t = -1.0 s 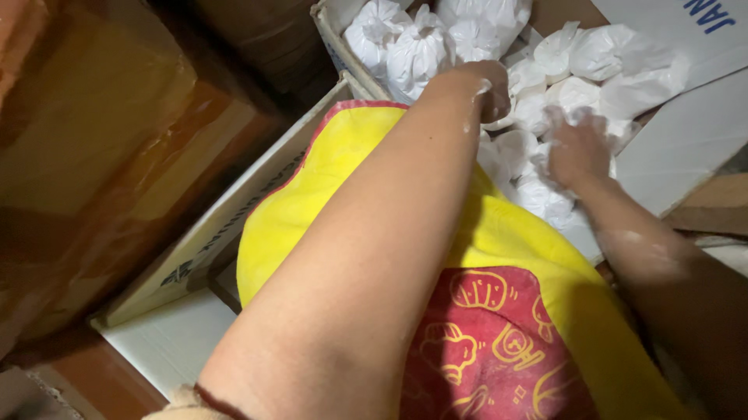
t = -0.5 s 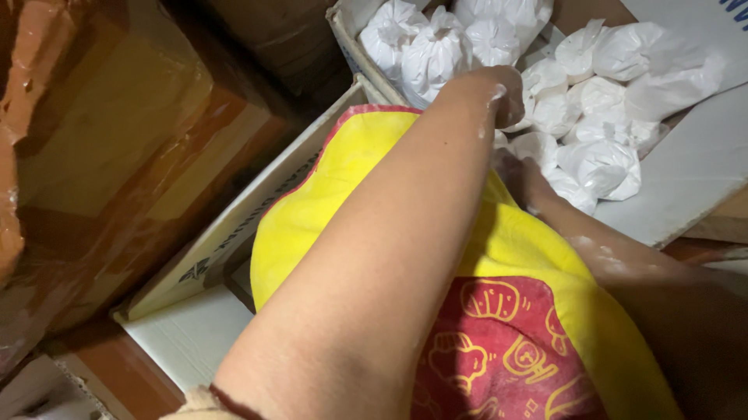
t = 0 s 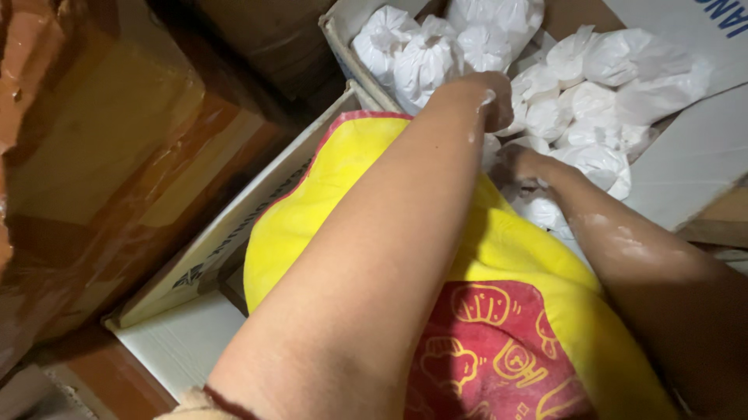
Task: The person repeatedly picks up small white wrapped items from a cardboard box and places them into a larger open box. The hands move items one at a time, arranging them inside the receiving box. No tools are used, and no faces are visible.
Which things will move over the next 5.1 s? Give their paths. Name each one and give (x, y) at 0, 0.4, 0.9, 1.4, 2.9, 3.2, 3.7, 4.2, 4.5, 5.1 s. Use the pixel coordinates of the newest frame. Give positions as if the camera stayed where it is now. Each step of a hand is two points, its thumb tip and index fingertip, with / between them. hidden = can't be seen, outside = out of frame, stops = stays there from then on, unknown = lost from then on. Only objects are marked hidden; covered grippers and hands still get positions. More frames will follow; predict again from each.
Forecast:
right hand: (502, 176)/(497, 167) (517, 188)/(503, 165) (502, 190)/(507, 170) (523, 196)/(520, 169) (297, 253)/(303, 219) (199, 344)/(193, 306) outside outside outside outside

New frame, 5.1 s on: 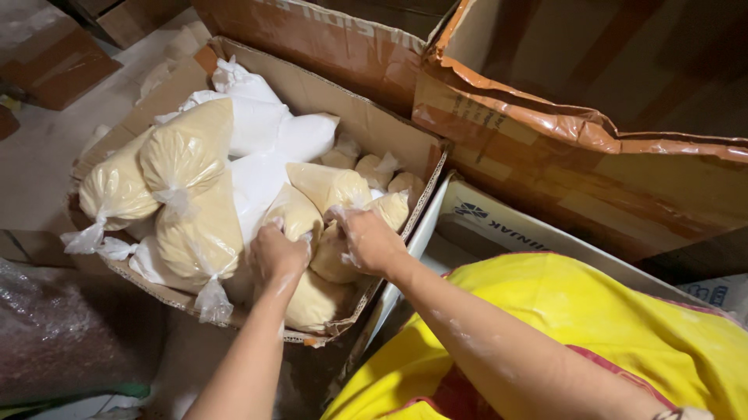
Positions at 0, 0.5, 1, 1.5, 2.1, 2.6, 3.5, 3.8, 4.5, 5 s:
small bag of beige powder: (292, 217) (310, 155) (380, 152) (369, 145) stops
bag of beige powder: (201, 233) (201, 233) (201, 233) (201, 233) (204, 214) (267, 204) (257, 170) stops
large bag of white powder: (154, 261) (154, 261) (154, 261) (154, 261) (154, 261) (154, 261) (154, 261) (154, 261) (209, 208) (204, 218)
plump bag of beige powder: (187, 148) (187, 148) (187, 148) (187, 148) (187, 148) (208, 178) (213, 121) stops
left hand: (303, 242)/(286, 233) (320, 162)/(309, 156) (421, 188)/(431, 182) (266, 201)/(222, 203) (245, 230)/(196, 256) (284, 201)/(275, 205) (208, 208)/(178, 200) (190, 227)/(171, 205) (190, 257)/(198, 224) (198, 254)/(216, 218)
right hand: (337, 249)/(330, 219) (341, 251)/(349, 241) (331, 253)/(335, 238) (335, 245)/(339, 241) (304, 230)/(317, 218) (266, 183)/(271, 181) (282, 226)/(275, 205) (287, 220)/(281, 205) (283, 210)/(262, 190) (269, 205)/(261, 174)

